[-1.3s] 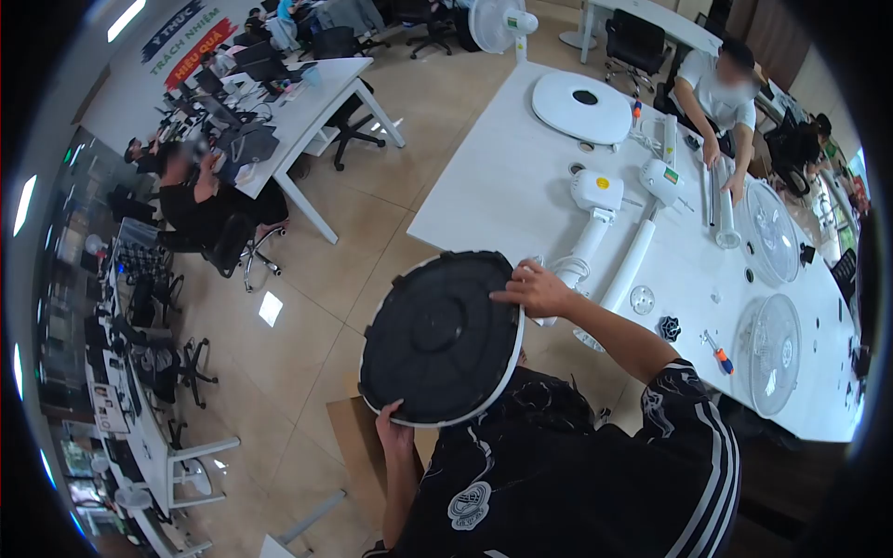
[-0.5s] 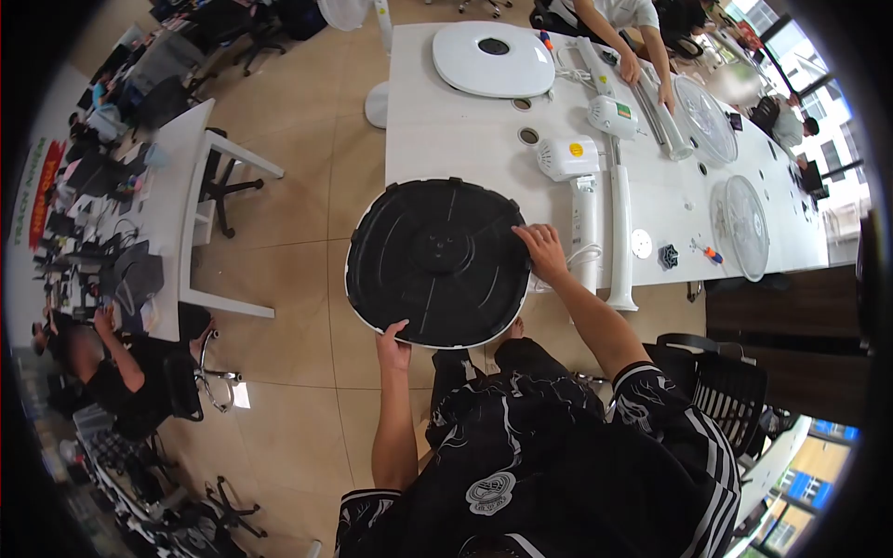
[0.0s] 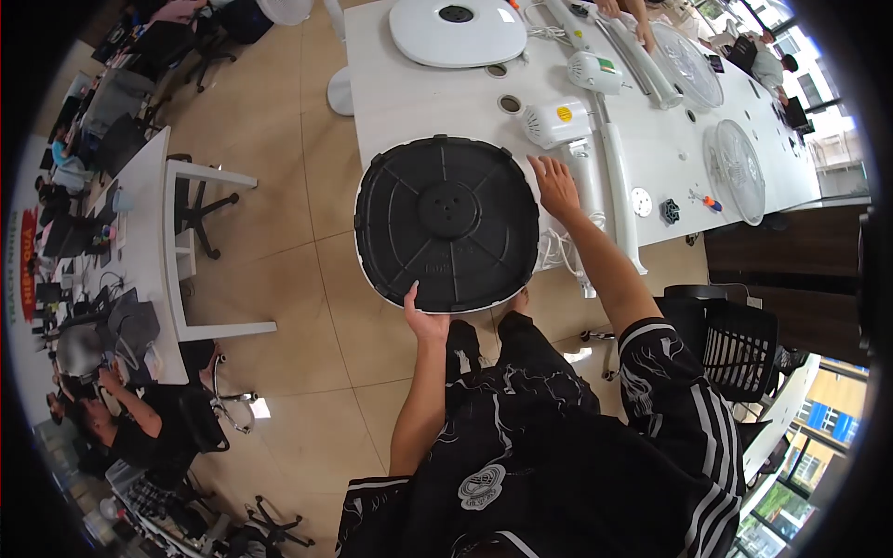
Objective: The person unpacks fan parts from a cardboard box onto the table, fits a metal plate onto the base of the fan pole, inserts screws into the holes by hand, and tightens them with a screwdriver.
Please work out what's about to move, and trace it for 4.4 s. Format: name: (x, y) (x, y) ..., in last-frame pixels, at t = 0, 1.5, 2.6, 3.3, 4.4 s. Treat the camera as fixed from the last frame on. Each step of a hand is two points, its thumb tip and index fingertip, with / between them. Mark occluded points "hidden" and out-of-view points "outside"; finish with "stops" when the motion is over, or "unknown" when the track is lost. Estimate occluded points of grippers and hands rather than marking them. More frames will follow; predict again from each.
black fan base with white rim: (446, 222) (466, 215) stops
white fan pole with flared end: (624, 199) (624, 199) (624, 199) (624, 199) (677, 258)
chrome metal tube: (601, 109) (601, 109) (601, 109) (601, 109) (677, 148)
left hand: (413, 285)/(422, 273) (528, 371)/(509, 374) (576, 310)/(565, 314) (617, 309)/(610, 318) (677, 304)/(666, 299)
right hand: (545, 183)/(530, 156) (636, 388)/(628, 393) (659, 327)/(656, 334) (698, 241)/(695, 238) (743, 170)/(727, 157)

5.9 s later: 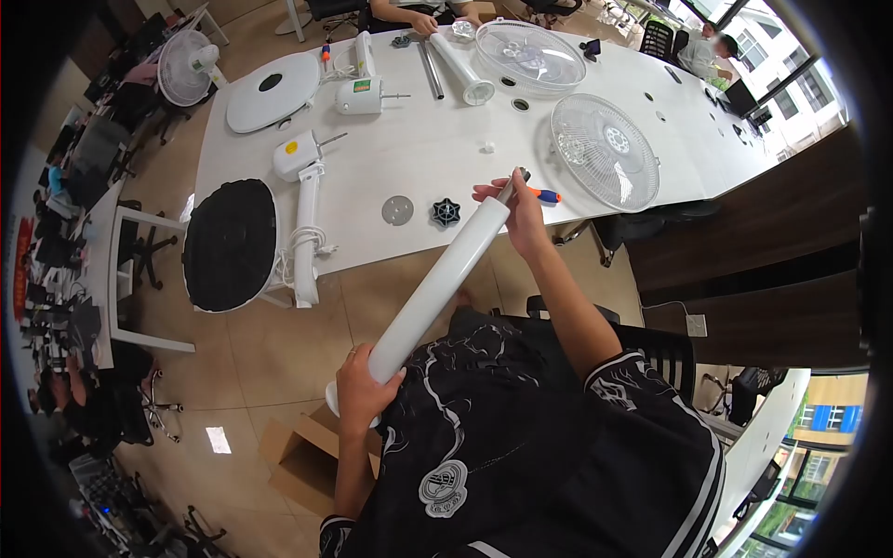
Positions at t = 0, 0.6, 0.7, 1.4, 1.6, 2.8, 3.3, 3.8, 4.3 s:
white fan pole with flared end: (426, 301) (404, 334) (397, 356) (342, 347) (342, 315) (350, 214) stops
chrome metal tube: (512, 187) (533, 202) (539, 210) (555, 269) (541, 288) (462, 257) (377, 214) (364, 193) (364, 204)
left hand: (399, 374)/(377, 355) (368, 405)/(350, 379) (362, 421)/(345, 396) (351, 410)/(338, 395) (367, 377)/(360, 365) (370, 239)/(352, 247) (365, 242)/(334, 243) (340, 300)/(326, 301) (420, 447)/(419, 456)
right hand: (519, 170)/(496, 184) (575, 146)/(552, 153) (595, 141)/(575, 145) (583, 161)/(568, 168) (559, 179)/(545, 187) (464, 261)/(459, 276) (372, 217)/(383, 219) (361, 205)/(372, 201) (369, 208)/(379, 198)

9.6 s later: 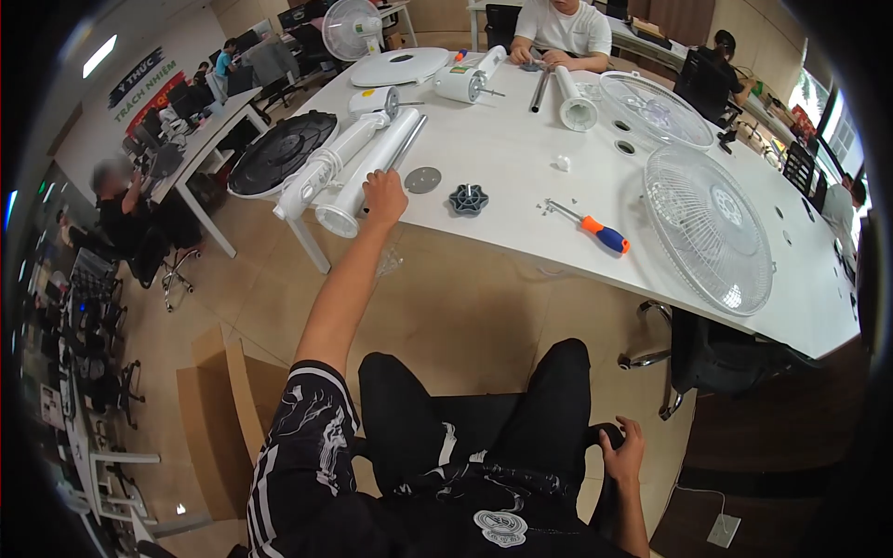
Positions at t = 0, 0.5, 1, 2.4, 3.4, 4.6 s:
white fan pole with flared end: (370, 166) (372, 165) (363, 171) (309, 407) (407, 415) (410, 413)
left hand: (398, 190)/(390, 181) (361, 210)/(329, 192) (352, 219)/(318, 208) (277, 503)/(203, 391) (415, 440)/(407, 409) (408, 433)/(396, 396)
right hand: (605, 434)/(619, 419) (608, 435)/(621, 421) (602, 433)/(616, 418) (465, 470)/(496, 408) (440, 405)/(425, 369) (408, 199)/(432, 181)

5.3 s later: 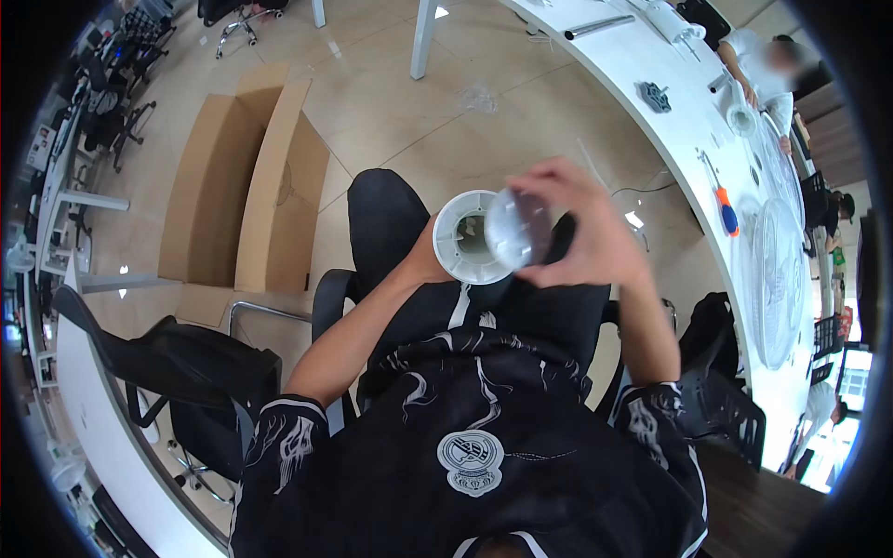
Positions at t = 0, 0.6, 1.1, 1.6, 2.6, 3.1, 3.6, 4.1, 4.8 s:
white fan pole with flared end: (472, 239) (482, 284) (473, 273) (481, 278) (468, 243) (472, 239) (465, 254) (471, 286) (472, 284)
round metal plate with holes: (518, 227) (503, 315) (488, 290) (491, 291) (463, 260) (469, 255) (471, 259) (478, 292) (483, 294)
small silver screw: hidden hidden hidden hidden hidden (700, 160) (674, 165) (506, 274) (485, 274)
left hand: (489, 274)/(489, 206) (496, 325)/(505, 254) (488, 313)/(491, 241) (491, 318)/(503, 253) (469, 279)/(471, 239) (482, 273)/(486, 235) (470, 294)/(467, 228) (476, 321)/(485, 266) (481, 319)/(491, 261)
right hand: (531, 269)/(516, 187) (510, 337)/(507, 293) (493, 321)/(494, 277) (502, 320)/(508, 279) (708, 164)/(709, 163) (700, 160)/(704, 161) (684, 164)/(676, 162) (502, 283)/(505, 276) (485, 280)/(492, 273)

